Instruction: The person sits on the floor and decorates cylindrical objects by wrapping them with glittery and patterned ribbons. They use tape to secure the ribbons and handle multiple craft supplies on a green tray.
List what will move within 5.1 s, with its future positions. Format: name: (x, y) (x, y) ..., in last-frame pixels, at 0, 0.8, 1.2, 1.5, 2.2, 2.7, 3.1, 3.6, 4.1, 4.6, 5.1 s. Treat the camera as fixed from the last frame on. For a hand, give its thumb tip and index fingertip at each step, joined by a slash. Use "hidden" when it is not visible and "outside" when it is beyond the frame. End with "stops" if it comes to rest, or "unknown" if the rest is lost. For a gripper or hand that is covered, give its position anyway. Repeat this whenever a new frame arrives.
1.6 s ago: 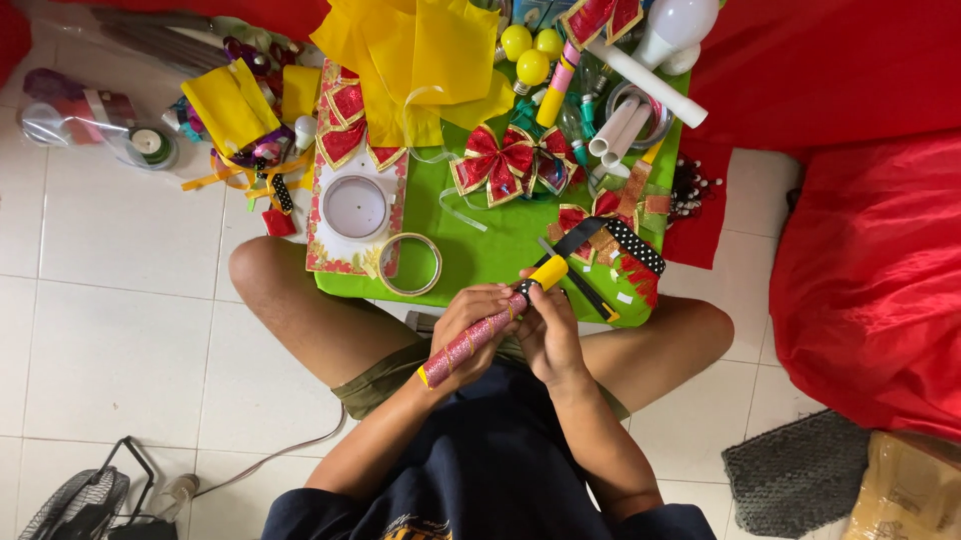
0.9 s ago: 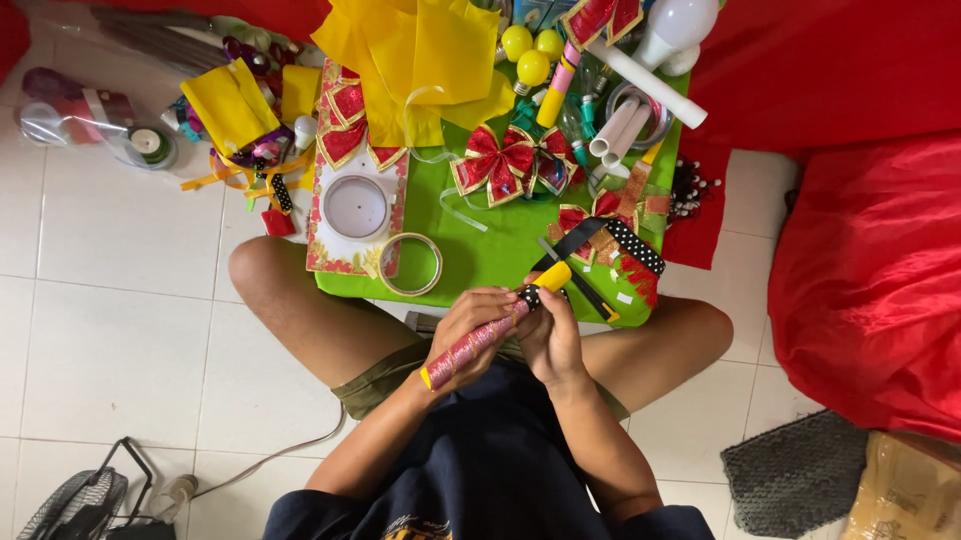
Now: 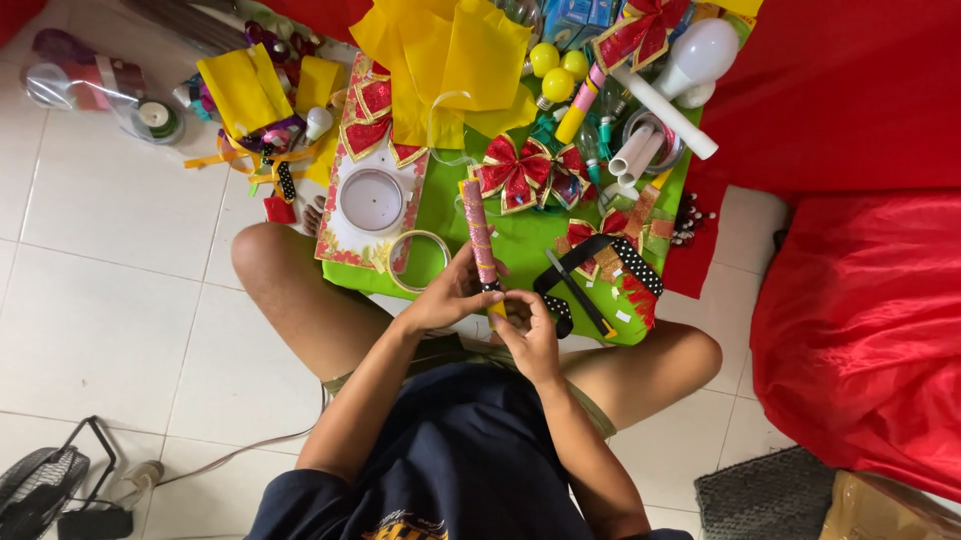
pink glitter tube with yellow ends: (483, 251) (484, 250) (494, 254) (452, 243) (452, 270) (470, 273) (470, 265) (511, 204) (491, 200) (412, 244) (395, 256)
clear candle light bulb: (587, 144) (587, 144) (587, 144) (587, 144) (587, 144) (587, 144) (588, 157) (552, 183) (518, 192) (439, 233) (430, 244)
green bulb socket with wire: (593, 172) (593, 172) (593, 172) (593, 172) (593, 172) (603, 176) (601, 189) (573, 220) (547, 228) (468, 269) (459, 277)
red fabric flower: hidden hidden hidden hidden hidden hidden hidden hidden (570, 238) (555, 239) (590, 172)
left hand: (500, 301)/(492, 230) (501, 295)/(495, 229) (504, 277)/(509, 237) (457, 249)/(467, 221) (458, 276)/(469, 250) (474, 282)/(483, 256) (474, 270)/(485, 256) (554, 203)/(529, 178) (535, 193)/(507, 189) (445, 246)/(425, 240) (429, 256)/(408, 248)
right hand: (488, 320)/(502, 298) (489, 317)/(507, 292) (496, 327)/(516, 298) (544, 258)/(550, 240) (597, 189)/(601, 185) (608, 193)/(608, 192) (605, 204)/(600, 205) (580, 237)/(572, 236) (591, 250)/(584, 235) (566, 252)/(563, 243) (594, 224)/(599, 200)

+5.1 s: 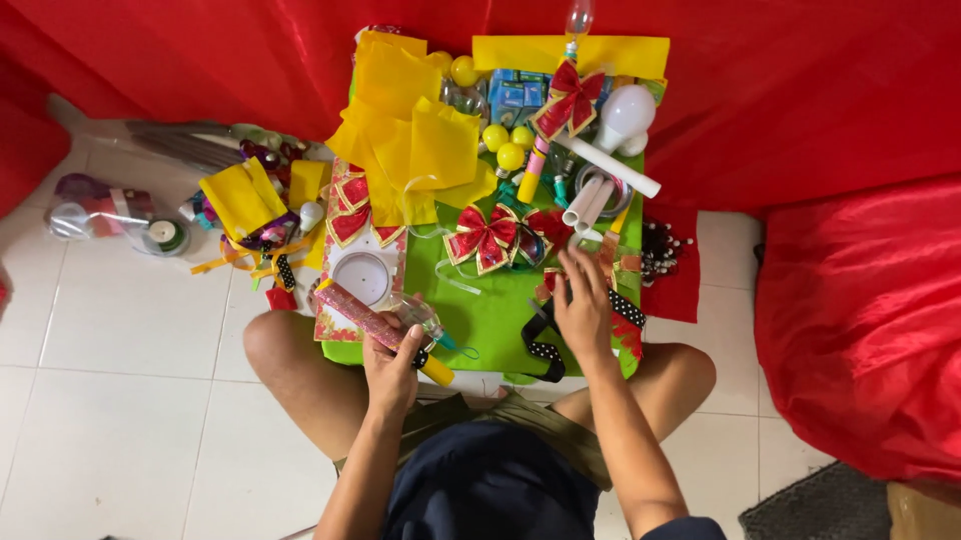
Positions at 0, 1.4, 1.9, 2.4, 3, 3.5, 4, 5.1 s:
pink glitter tube with yellow ends: (384, 332) (434, 341) (460, 358) (475, 328) (498, 341) (477, 375) (480, 376) (503, 379)
clear candle light bulb: (416, 315) (462, 333) (499, 358) (494, 331) (485, 319) (476, 305) stops
green bulb socket with wire: (446, 342) (494, 357) (518, 355) (539, 353) (577, 340) (597, 359) (544, 355) (537, 340)
left hand: (415, 327)/(395, 322) (480, 346)/(448, 337) (516, 382)/(481, 366) (496, 356)/(469, 347) (511, 360)/(498, 326) (493, 381)/(482, 369) (496, 385)/(486, 371) (517, 396)/(502, 390)
right hand: (561, 274)/(560, 253) (485, 372)/(490, 361) (519, 364)/(497, 364) (528, 355)/(543, 344) (574, 339)/(575, 330) (600, 373)/(605, 346) (546, 367)/(551, 342) (520, 371)/(541, 324)

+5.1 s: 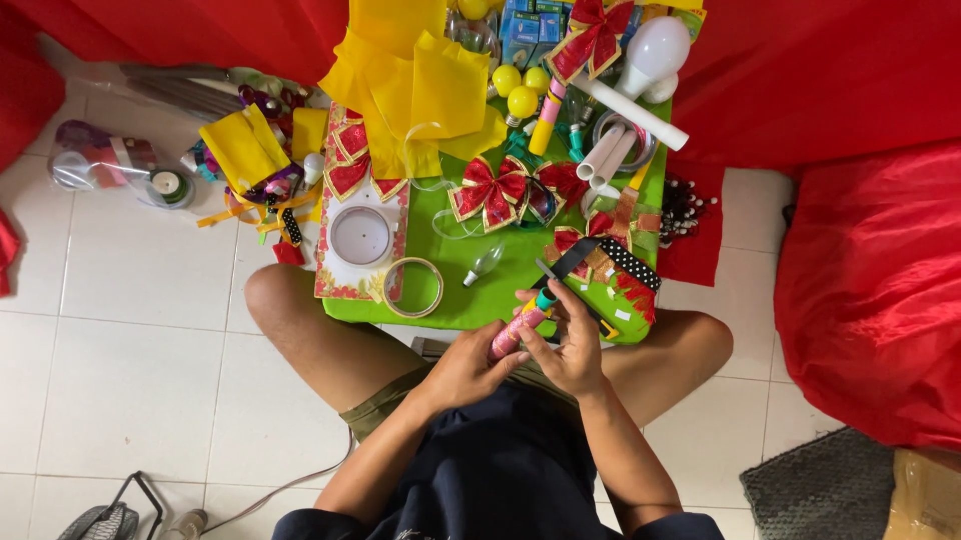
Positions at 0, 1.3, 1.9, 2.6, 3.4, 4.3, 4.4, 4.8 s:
pink glitter tube with yellow ends: (508, 339) (440, 310) (456, 321) (486, 341) (486, 336) (488, 334) (485, 334) (480, 333)
clear candle light bulb: (483, 264) (483, 264) (490, 251) (566, 285) (568, 282) (582, 285) (574, 281) (570, 281)
green bulb socket with wire: (545, 300) (433, 240) (471, 257) (541, 305) (547, 302) (554, 301) (549, 299) (545, 299)
left hand: (522, 356)/(507, 350) (449, 298)/(459, 314) (447, 311)/(473, 320) (501, 348)/(496, 345) (503, 345)/(495, 335) (511, 343)/(499, 330) (505, 341)/(493, 328) (500, 342)/(490, 328)
right hand: (525, 332)/(550, 284) (507, 276)/(522, 248) (508, 264)/(527, 224) (561, 296)/(589, 244) (587, 292)/(599, 243) (599, 285)/(599, 249) (594, 286)/(601, 240) (583, 289)/(590, 250)

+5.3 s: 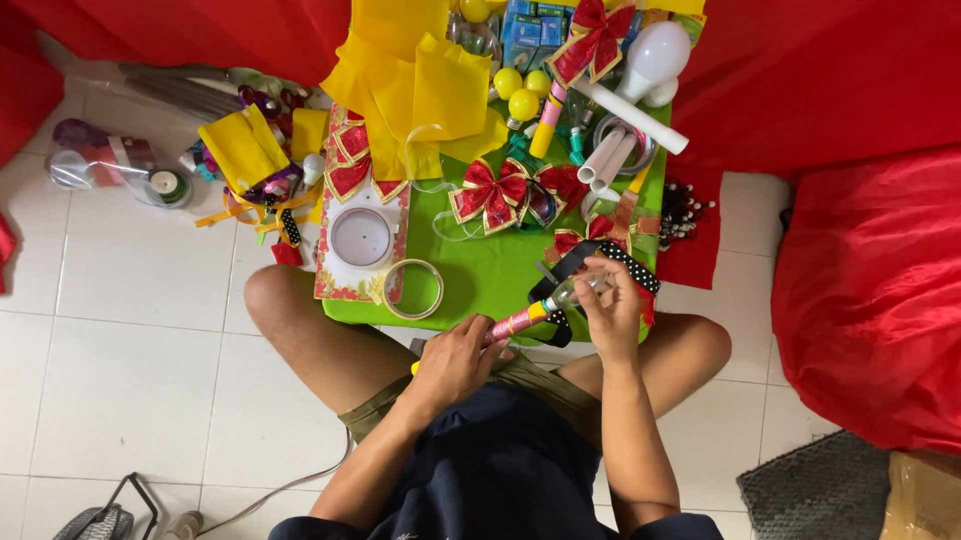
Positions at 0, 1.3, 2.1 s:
pink glitter tube with yellow ends: (482, 339) (473, 275) (469, 233)
clear candle light bulb: (580, 289) (607, 302) (514, 336)
green bulb socket with wire: (550, 305) (604, 267) (488, 312)
left hand: (504, 348)/(491, 333) (482, 281)/(487, 275) (490, 314)/(485, 293)
right hand: (579, 284)/(588, 261) (635, 296)/(611, 284) (525, 321)/(509, 319)

